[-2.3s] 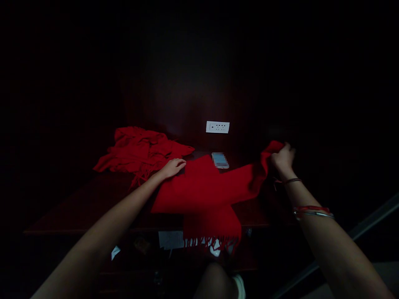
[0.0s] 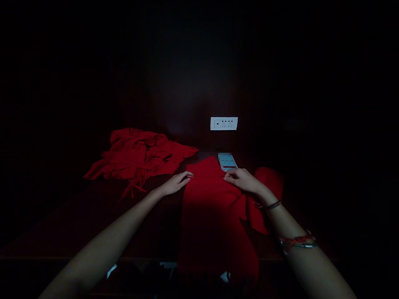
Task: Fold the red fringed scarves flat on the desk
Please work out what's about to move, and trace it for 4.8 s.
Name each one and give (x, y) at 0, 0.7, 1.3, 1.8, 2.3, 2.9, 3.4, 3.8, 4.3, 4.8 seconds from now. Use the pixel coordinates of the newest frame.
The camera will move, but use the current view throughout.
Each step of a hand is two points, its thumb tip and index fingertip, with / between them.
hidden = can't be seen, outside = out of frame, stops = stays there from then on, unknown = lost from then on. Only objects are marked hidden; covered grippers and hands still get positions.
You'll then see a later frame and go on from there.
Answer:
red fringed scarf: (218, 208) (216, 209) (215, 210) (209, 208) (211, 208) (215, 207) (217, 206) (213, 196) (217, 198) (214, 207)
left hand: (190, 179)/(194, 177) (184, 181)/(189, 176) (190, 187)/(184, 174) (191, 189)/(184, 173) (192, 190)/(190, 174) (188, 211)/(198, 193) (188, 212)/(200, 197) (188, 212)/(200, 197) (188, 213)/(200, 198) (188, 198)/(196, 189)

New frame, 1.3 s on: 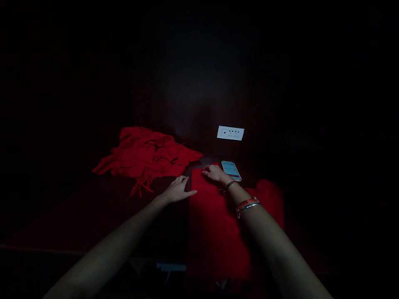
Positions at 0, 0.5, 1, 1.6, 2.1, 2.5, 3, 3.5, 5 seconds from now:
red fringed scarf: (221, 218) (213, 215) (216, 215) (219, 214) (220, 213) (218, 203) (221, 206) (219, 214) (219, 214)
left hand: (196, 193)/(190, 179) (197, 194)/(189, 178) (198, 195)/(196, 179) (196, 216)/(205, 199) (196, 217)/(208, 204) (196, 217)/(208, 204) (196, 218)/(208, 204) (196, 203)/(202, 195) (198, 175)/(197, 168)

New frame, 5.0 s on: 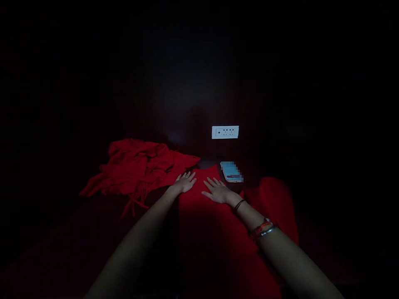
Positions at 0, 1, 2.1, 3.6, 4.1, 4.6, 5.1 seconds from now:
red fringed scarf: (223, 228) (223, 228) (223, 228) (223, 223) (228, 226) (227, 223) (224, 219)
left hand: (196, 180)/(194, 173) (197, 176)/(200, 165) (192, 185)/(198, 181) (194, 196)/(198, 188) (198, 204)/(203, 194) (194, 224)/(202, 198) (193, 217)/(201, 196)
right hand: (201, 193)/(203, 182) (204, 192)/(201, 184) (205, 191)/(202, 182) (249, 182)/(248, 182) (235, 193)/(235, 192) (241, 190)/(241, 187) (236, 182)/(236, 180)

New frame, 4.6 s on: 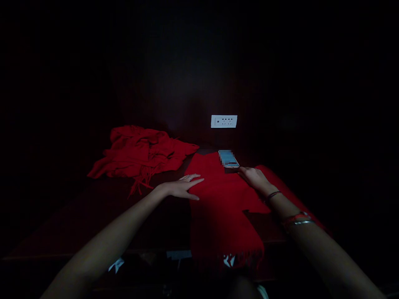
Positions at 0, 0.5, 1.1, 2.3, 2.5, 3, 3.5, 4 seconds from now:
red fringed scarf: (226, 199) (224, 194) (225, 204) (225, 204) (225, 204) (221, 197) stops
left hand: (197, 200)/(203, 179) (196, 195)/(203, 178) (194, 197)/(199, 180) (198, 160)/(202, 154) (198, 162)/(197, 156) (196, 174)/(187, 162) (195, 175)/(188, 163) (195, 172)/(188, 169)
right hand: (238, 173)/(238, 171) (234, 166)/(234, 164) (220, 187)/(223, 174) unknown

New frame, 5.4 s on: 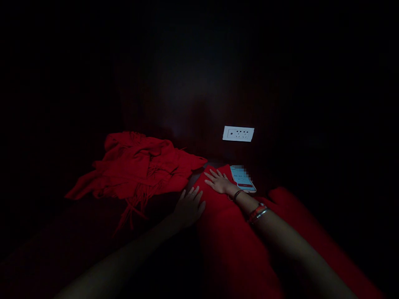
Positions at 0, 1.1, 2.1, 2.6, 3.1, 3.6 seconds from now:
red fringed scarf: (237, 228) (237, 228) (237, 228) (235, 233) (238, 227) (241, 238)
left hand: (204, 203)/(203, 193) (202, 201)/(202, 191) (207, 212)/(213, 203) (201, 216)/(216, 208) (212, 239)/(217, 210) (212, 233)/(217, 209)
right hand: (205, 182)/(205, 173) (206, 180)/(205, 172) (236, 206)/(233, 192) (256, 205)/(254, 202) (323, 191)/(330, 189) (231, 211)/(230, 201)

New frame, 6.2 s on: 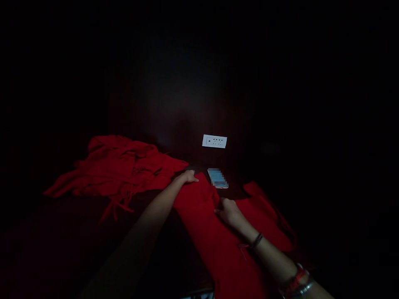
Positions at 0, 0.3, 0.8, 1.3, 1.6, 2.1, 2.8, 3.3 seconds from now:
red fringed scarf: (221, 228) (217, 230) (226, 239) (222, 235) (223, 236) (223, 230) (225, 227) (221, 224)
left hand: (199, 179)/(198, 173) (199, 169)/(206, 159) (194, 205)/(198, 205) (179, 189)/(176, 178) (184, 201)/(182, 188) (179, 196)/(180, 191) (189, 214)/(193, 199) (182, 198)/(187, 188)
right hand: (216, 211)/(216, 204) (216, 211)/(216, 206) (215, 211)/(217, 207) (216, 210)/(218, 206) (215, 210)/(218, 205) (240, 208)/(242, 202) (245, 207)/(249, 199) (244, 177)/(243, 179)

